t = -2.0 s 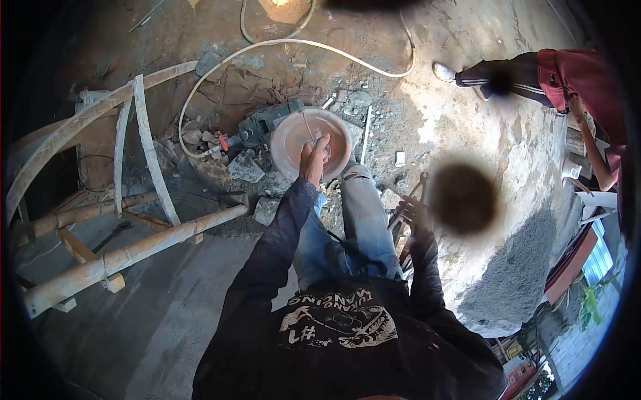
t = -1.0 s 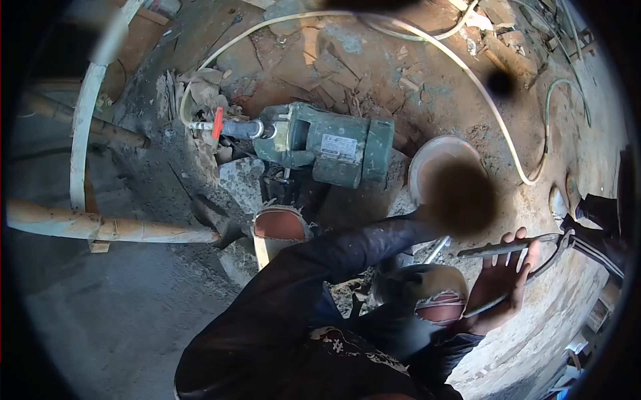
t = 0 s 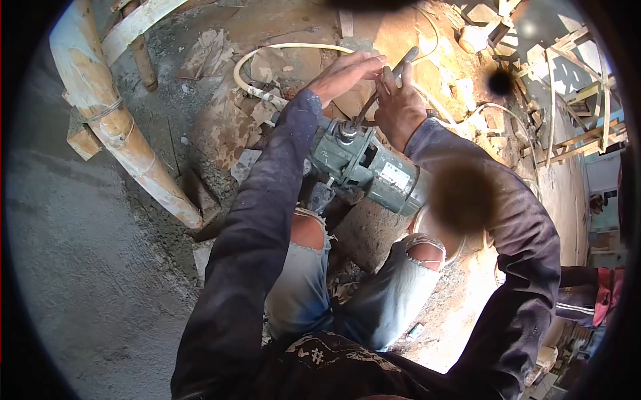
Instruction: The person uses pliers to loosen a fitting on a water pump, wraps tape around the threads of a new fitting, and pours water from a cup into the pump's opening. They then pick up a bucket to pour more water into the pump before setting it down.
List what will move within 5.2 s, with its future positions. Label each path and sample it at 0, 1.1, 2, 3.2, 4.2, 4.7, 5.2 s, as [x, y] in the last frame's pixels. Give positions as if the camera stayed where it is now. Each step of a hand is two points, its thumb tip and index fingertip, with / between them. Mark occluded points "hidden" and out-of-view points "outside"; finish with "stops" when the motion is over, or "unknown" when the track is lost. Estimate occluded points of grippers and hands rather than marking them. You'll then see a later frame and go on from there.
long metal pliers: [386, 85] [374, 100] hidden [374, 72] [367, 86] [362, 87] [357, 90]
left hand: [378, 54]/[381, 56] [381, 31]/[382, 58] [338, 25]/[350, 46] [357, 84]/[349, 39] [386, 35]/[392, 45] [381, 68]/[346, 28] [393, 116]/[343, 40]
right hand: [390, 121]/[388, 108] [374, 96]/[362, 112] [389, 95]/[376, 117] [357, 71]/[380, 45] [324, 110]/[391, 68] [344, 124]/[357, 63] [349, 110]/[351, 77]

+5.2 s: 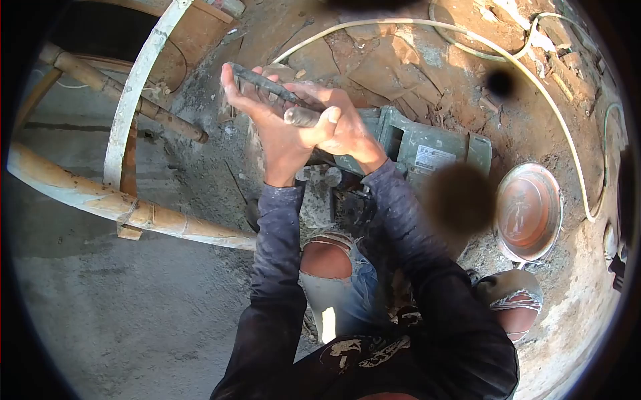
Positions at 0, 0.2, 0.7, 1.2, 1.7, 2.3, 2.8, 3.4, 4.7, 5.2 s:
long metal pliers: [285, 100] [315, 76] [300, 74] [294, 79] [291, 93] [295, 98] [301, 83] [280, 101] [313, 118] [265, 108]
gray threaded plug fitting: hidden [354, 133] [366, 137] [366, 135] hidden hidden [356, 135] hidden [351, 136] [337, 139]
left hand: [340, 107]/[228, 69] [340, 60]/[234, 91] [331, 61]/[235, 100] [328, 58]/[244, 103] [183, 107]/[222, 44] [339, 89]/[222, 76] [330, 61]/[228, 100] [325, 138]/[210, 89] [188, 95]/[186, 89] [255, 92]/[296, 84]
right hand: [297, 124]/[287, 82] [320, 106]/[306, 95] [300, 109]/[333, 71] [297, 103]/[323, 77] [315, 134]/[313, 75] [319, 140]/[306, 127] [276, 87]/[299, 66] [314, 134]/[298, 90] [311, 121]/[287, 130] [296, 89]/[301, 101]

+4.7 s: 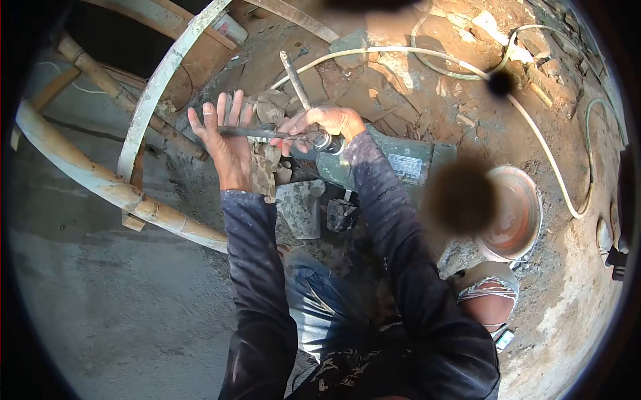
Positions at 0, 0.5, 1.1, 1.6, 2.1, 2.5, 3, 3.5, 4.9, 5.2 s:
long metal pliers: [295, 128] [259, 119] [278, 118] [281, 115] [296, 111] [275, 98] [264, 139] [251, 154] [254, 164] [260, 159]
left hand: [203, 103]/[199, 101] [251, 103]/[280, 99] [298, 141]/[233, 80] [311, 131]/[239, 81] [228, 112]/[168, 130] [277, 83]/[253, 79] [201, 112]/[207, 100] [199, 149]/[194, 131] [196, 135]/[197, 121] [201, 133]/[201, 123]
right hand: [294, 131]/[276, 139] [284, 107]/[288, 118] [291, 118]/[287, 109] [309, 149]/[293, 125] [275, 93]/[279, 122] [281, 108]/[285, 112] [305, 130]/[335, 123] [317, 136]/[334, 131] [327, 139]/[329, 131] [348, 121]/[353, 122]

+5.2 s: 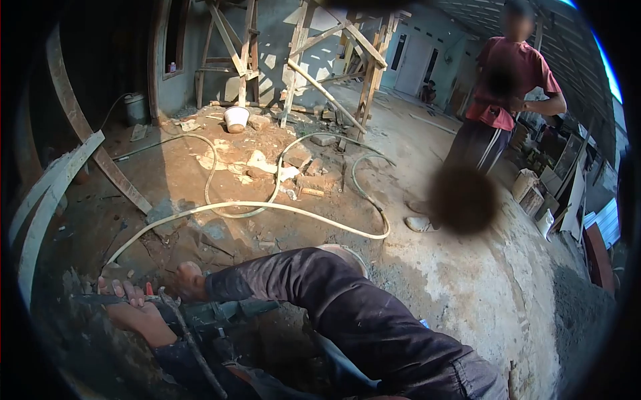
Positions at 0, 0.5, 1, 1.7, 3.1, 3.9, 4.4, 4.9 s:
long metal pliers: [163, 302] [160, 308] [150, 311] [146, 314] [162, 311] [169, 303] [165, 303] [166, 313]
left hand: [104, 284]/[103, 273] [79, 318]/[96, 275] [76, 323]/[89, 285] [78, 326]/[89, 286] [86, 305]/[94, 276] [85, 270]/[99, 262] [85, 270]/[98, 263] [84, 270]/[94, 262]
right hand: [187, 278]/[192, 277] [182, 295]/[182, 289] [186, 285]/[187, 276] [190, 280]/[193, 273] [176, 291]/[173, 286] [166, 289]/[167, 288] [176, 296]/[176, 291] [169, 288]/[165, 281]

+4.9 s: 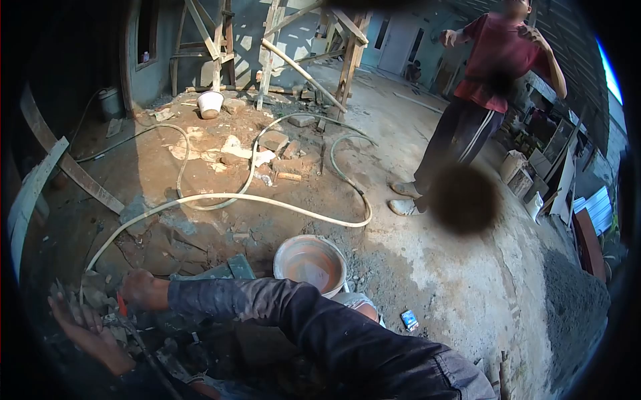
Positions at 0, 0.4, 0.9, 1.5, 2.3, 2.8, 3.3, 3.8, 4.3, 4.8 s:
long metal pliers: [130, 330] [147, 320] [154, 322] [144, 317] [150, 331] [163, 327] [144, 330] [133, 348] [139, 358] [125, 355]
gray threaded plug fitting: hidden [104, 245] [105, 258] [99, 253] [98, 256] [112, 246] [83, 270] [80, 275] [76, 280] [72, 286]
strip of white thread tape: hidden [104, 242] [108, 253] [101, 249] [100, 257] [89, 253] [77, 250] [82, 255] [86, 260] [90, 265]
left hand: [52, 297]/[60, 285] [90, 254]/[95, 246] [91, 256]/[96, 246] [96, 258]/[88, 247] [110, 254]/[90, 245] [124, 257]/[102, 249] [83, 263]/[87, 259] [51, 300]/[51, 299] [53, 308]/[54, 308] [80, 287]/[63, 275]
right hand: [139, 298]/[133, 291] [107, 257]/[104, 234] [104, 244]/[106, 245] [101, 244]/[93, 224] [102, 251]/[90, 237] [112, 247]/[105, 237] [78, 243]/[77, 247] [194, 340]/[175, 326] [221, 356]/[196, 354] [120, 272]/[117, 263]

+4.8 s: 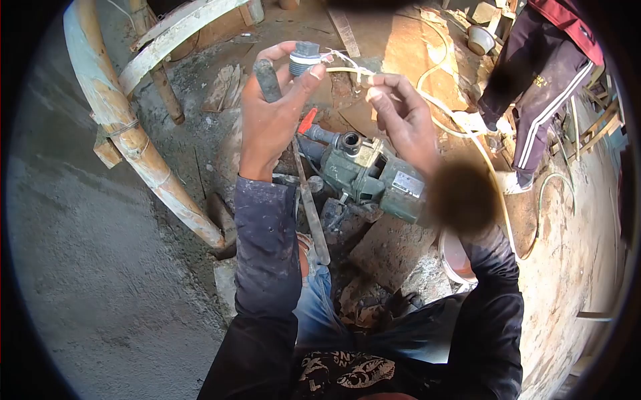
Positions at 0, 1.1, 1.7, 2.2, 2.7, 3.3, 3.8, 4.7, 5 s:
long metal pliers: [297, 160] [356, 156] [336, 154] [381, 166] [425, 186] [361, 161] [339, 180] [323, 172] [271, 179]
gray threaded plug fitting: [304, 59] [356, 61] [335, 59] [382, 73] [436, 101] [332, 66] [318, 99] [247, 113] [189, 139]
strip of white thread tape: [346, 61] [393, 45] [561, 75] hidden hidden hidden hidden hidden hidden
clear plastic cup: hidden hidden hidden hidden hidden [459, 251] hidden hidden [446, 140]
left hand: [318, 66]/[298, 44] [327, 54]/[357, 54] [324, 51]/[333, 46] [381, 61]/[390, 53] [442, 86]/[451, 86] [329, 56]/[352, 43] [320, 84]/[337, 79] [227, 106]/[257, 85] [171, 135]/[195, 106]
right hand: [371, 94]/[371, 85] [415, 45]/[399, 47] [566, 81]/[554, 69] [473, 230]/[473, 223] [506, 243]/[506, 243] [460, 246]/[466, 232] [449, 244]/[462, 229] [474, 207]/[489, 192] [435, 152]/[447, 127]

